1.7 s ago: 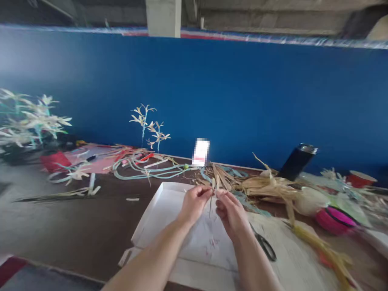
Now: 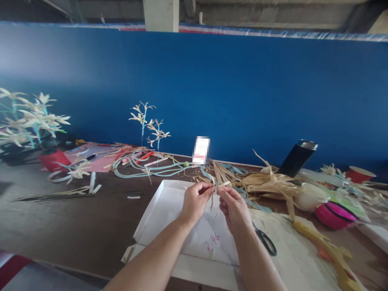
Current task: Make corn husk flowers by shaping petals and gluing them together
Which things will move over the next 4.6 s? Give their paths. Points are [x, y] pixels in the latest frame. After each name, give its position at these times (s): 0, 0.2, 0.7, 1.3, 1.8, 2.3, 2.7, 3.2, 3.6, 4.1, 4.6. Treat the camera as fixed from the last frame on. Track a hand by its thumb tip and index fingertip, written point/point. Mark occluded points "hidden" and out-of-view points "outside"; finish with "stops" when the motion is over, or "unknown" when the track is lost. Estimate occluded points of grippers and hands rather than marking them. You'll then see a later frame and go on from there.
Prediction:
right hand: [220, 189]/[222, 192] [220, 189]/[221, 192] [225, 188]/[224, 191] [228, 188]/[229, 193] [222, 189]/[224, 193] stops

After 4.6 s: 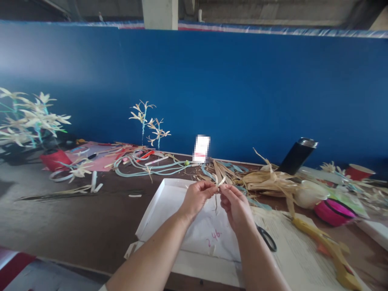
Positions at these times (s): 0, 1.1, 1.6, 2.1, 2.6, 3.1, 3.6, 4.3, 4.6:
yellow hot glue gun: [323, 240] hidden hidden hidden [260, 213] stops

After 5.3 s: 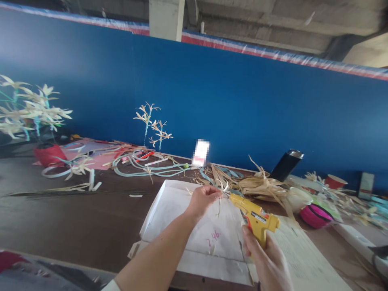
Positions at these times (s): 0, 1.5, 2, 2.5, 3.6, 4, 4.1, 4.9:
yellow hot glue gun: [255, 215] [324, 248] [306, 238] [310, 236] stops
left hand: [222, 193]/[221, 195] [221, 192]/[220, 195] [221, 192]/[220, 195] [221, 192]/[220, 195] [216, 188]/[215, 191] [217, 190]/[212, 187] [217, 190]/[211, 186] [219, 192]/[211, 187]
right hand: [245, 227]/[250, 246] [314, 247]/[319, 253] [307, 242]/[304, 238] [282, 219]/[284, 215] [219, 187]/[219, 189] [220, 187]/[221, 191] stops

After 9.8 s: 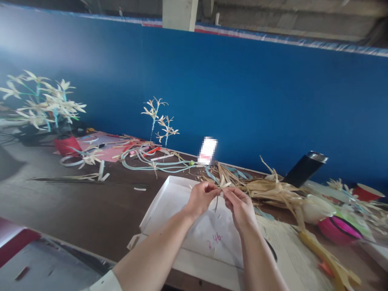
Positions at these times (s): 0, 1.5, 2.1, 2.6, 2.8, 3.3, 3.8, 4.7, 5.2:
small corn husk flower on a thin stem: [221, 187] [220, 185] [219, 185] [218, 184] [218, 185] [218, 185] [218, 184] [217, 189] [213, 190]
left hand: [221, 190]/[217, 192] [220, 189]/[217, 187] [218, 188]/[218, 190] [217, 187]/[217, 190] [217, 188]/[217, 190] [216, 188]/[216, 190] [215, 187]/[216, 189] [218, 187]/[217, 186] [213, 180]/[213, 181]
right hand: [225, 188]/[224, 193] [223, 189]/[221, 189] [222, 189]/[223, 186] [224, 188]/[227, 178] [223, 188]/[227, 178] [222, 189]/[229, 175] [223, 189]/[227, 177] [216, 191]/[214, 193] [216, 190]/[215, 192]

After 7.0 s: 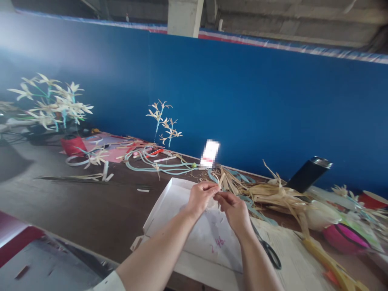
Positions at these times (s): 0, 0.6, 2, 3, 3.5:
right hand: [217, 195]/[215, 196] [220, 194]/[218, 195] [219, 194]/[221, 185] stops

